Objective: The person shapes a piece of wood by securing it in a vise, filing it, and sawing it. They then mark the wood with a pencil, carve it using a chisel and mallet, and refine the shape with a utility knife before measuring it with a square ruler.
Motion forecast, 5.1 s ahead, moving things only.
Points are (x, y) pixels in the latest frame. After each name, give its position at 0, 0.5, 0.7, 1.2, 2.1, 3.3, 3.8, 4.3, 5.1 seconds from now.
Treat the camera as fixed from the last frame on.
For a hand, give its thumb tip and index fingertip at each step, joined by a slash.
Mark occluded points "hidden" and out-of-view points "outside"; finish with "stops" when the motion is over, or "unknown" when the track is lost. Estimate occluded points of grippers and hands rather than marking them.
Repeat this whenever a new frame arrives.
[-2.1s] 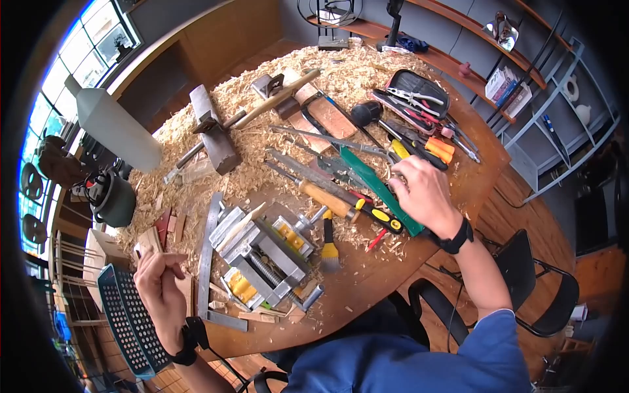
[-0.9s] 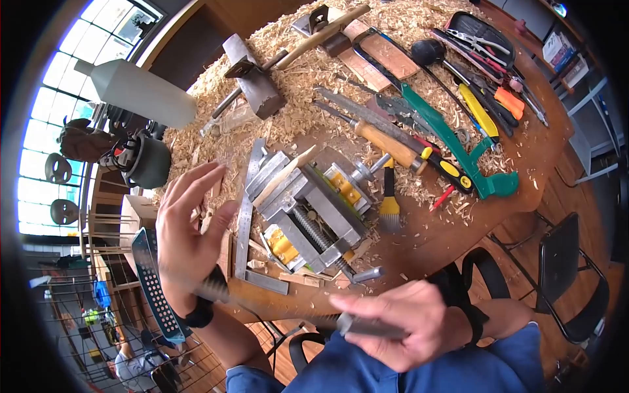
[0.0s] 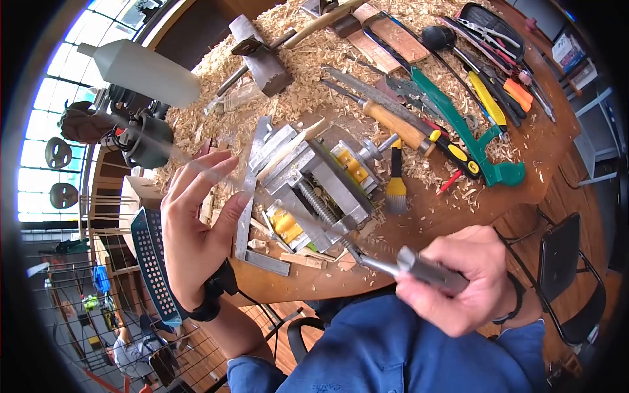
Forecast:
thin metal saw with grey handle: (290, 211) (349, 154) (330, 158) (325, 156) (303, 140) (289, 138) (295, 138) (297, 139) (289, 141)
left hand: (248, 198)/(234, 163) (283, 183)/(278, 145) (293, 168)/(297, 138) (284, 166)/(299, 137) (292, 177)/(294, 137) (289, 178)/(294, 138) (288, 181)/(292, 142) (289, 181)/(294, 140) (282, 272)/(219, 244)
right hand: (406, 285)/(404, 268) (419, 245)/(415, 186) (383, 248)/(377, 189) (377, 251)/(375, 189) (363, 218)/(350, 159) (365, 219)/(353, 160) (358, 224)/(348, 164) (371, 236)/(364, 175) (369, 236)/(370, 177)

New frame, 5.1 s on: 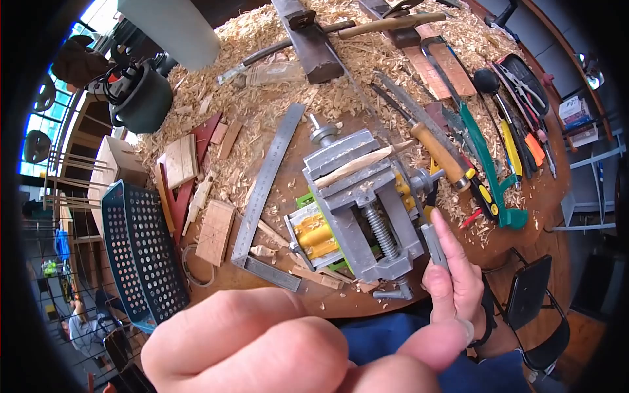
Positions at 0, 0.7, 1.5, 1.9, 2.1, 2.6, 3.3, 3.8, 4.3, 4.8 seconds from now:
thin metal saw with grey handle: (395, 157) (403, 150) (424, 165) (420, 169) (428, 168) (425, 171) (417, 163) (418, 168) (424, 165) (399, 167)
left hand: (461, 334)/(470, 331) (356, 214)/(390, 151) (365, 217)/(391, 158) (363, 215)/(395, 158) (363, 211)/(401, 156) (362, 216)/(394, 156) (349, 216)/(387, 157) stops
right hand: (434, 270)/(438, 211) (440, 270)/(441, 211) (447, 287)/(463, 228) (432, 293)/(448, 236) (437, 298)/(451, 241) (449, 305)/(457, 251) (446, 297)/(449, 241) (454, 302)/(462, 245) (462, 301)/(465, 248) (426, 272)/(438, 231)

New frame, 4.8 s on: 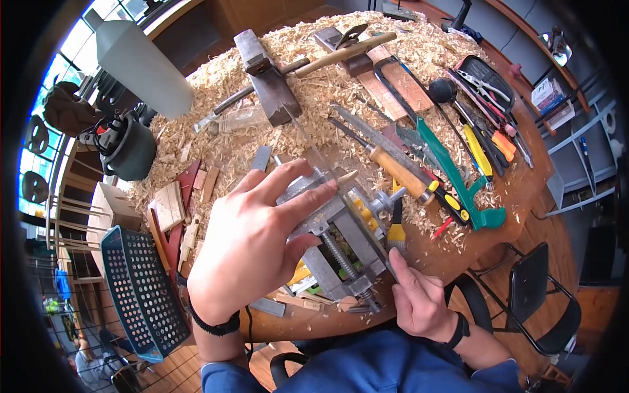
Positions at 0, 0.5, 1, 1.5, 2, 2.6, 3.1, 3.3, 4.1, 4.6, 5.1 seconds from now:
thin metal saw with grey handle: (346, 196) (346, 193) (351, 191) (338, 191) (429, 146) (439, 126) (448, 131) (453, 135) stops
left hand: (309, 248)/(330, 191) (310, 247)/(333, 188) (308, 244)/(331, 187) (305, 243)/(330, 188) (314, 245)/(334, 186) (314, 241)/(332, 184) (322, 243)/(331, 185) (317, 242)/(336, 187) (320, 242)/(336, 184) (325, 244)/(337, 183) (308, 240)/(333, 185)
right hand: (395, 285)/(396, 247) (397, 270)/(392, 236) (428, 292)/(416, 237) (421, 296)/(409, 245) (464, 220)/(465, 185) (470, 178)/(466, 157) (471, 183)/(466, 164) (461, 206)/(462, 185) (471, 204)/(474, 185) (484, 202)/(481, 182) (493, 199)/(492, 179)

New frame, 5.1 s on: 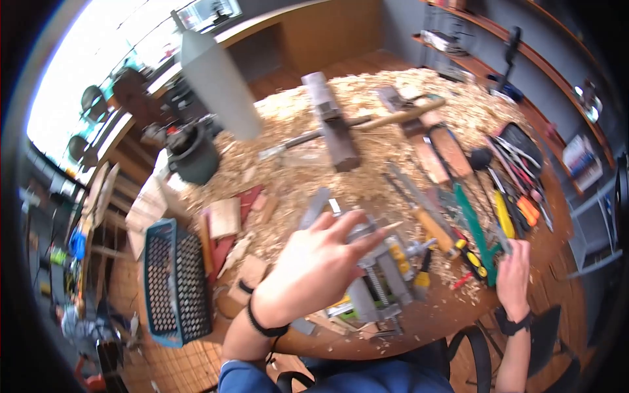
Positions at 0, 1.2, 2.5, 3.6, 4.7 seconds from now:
green-handled hacksaw: (469, 216) (469, 216) (479, 207) stops
right hand: (509, 259)/(510, 241) (494, 262)/(496, 257) (496, 259)/(503, 240) (496, 236)/(480, 229) (420, 311)/(411, 298)

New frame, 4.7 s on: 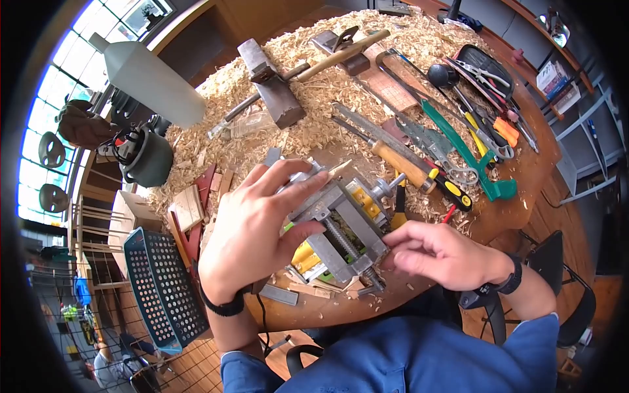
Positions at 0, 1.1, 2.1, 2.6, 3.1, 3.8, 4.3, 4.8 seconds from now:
tapered wooden workpiece: (334, 172) hidden (335, 173) (339, 169) (336, 173) (328, 145) (366, 235) (348, 238)
left hand: (316, 222)/(323, 179) (334, 172)/(316, 175) (320, 170)/(329, 170) (330, 178)/(321, 163) (346, 208)/(338, 165) (327, 142)/(343, 136) (360, 251)/(388, 178) (355, 266)/(350, 227)
right hand: (396, 259)/(386, 245) (379, 267)/(359, 297) (378, 268)/(374, 311) (380, 265)/(383, 308) (374, 275)/(373, 296) (353, 328)/(355, 319) (404, 222)/(405, 171) (394, 240)/(388, 199)

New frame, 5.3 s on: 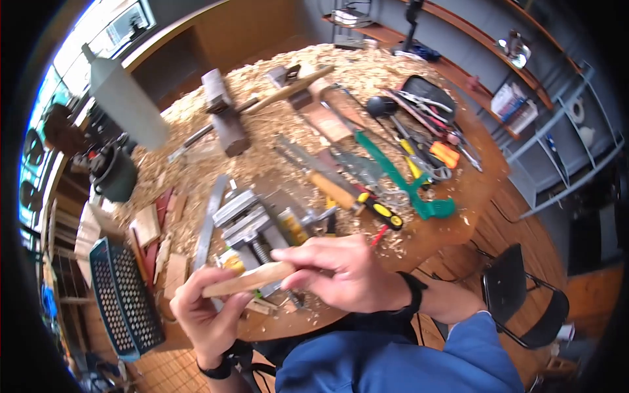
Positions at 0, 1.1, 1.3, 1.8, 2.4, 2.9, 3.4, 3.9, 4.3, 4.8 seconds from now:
tapered wooden workpiece: (250, 280) (164, 289) (165, 288) (172, 284) (214, 276) (229, 288) (196, 235) (187, 185) (165, 184) (172, 185)
red pencil: (379, 236) (368, 244) (378, 229) (351, 232) (300, 236) (269, 261) (280, 239) (264, 195) (195, 201) (194, 207)
left hand: (249, 291)/(230, 273) (148, 301)/(148, 274) (148, 299)/(149, 273) (154, 289)/(153, 270) (236, 279)/(237, 261) (282, 270)/(270, 253) (183, 198)/(219, 190) (168, 142)/(196, 127) (151, 150)/(178, 129) (158, 146)/(192, 123)
right hand: (287, 282)/(278, 254) (378, 240)/(375, 237) (380, 231)/(375, 225) (427, 383)/(403, 354) (305, 258)/(304, 227) (280, 285)/(280, 264) (291, 254)/(287, 216) (273, 199)/(259, 186) (211, 215)/(217, 194) (209, 222)/(216, 199)

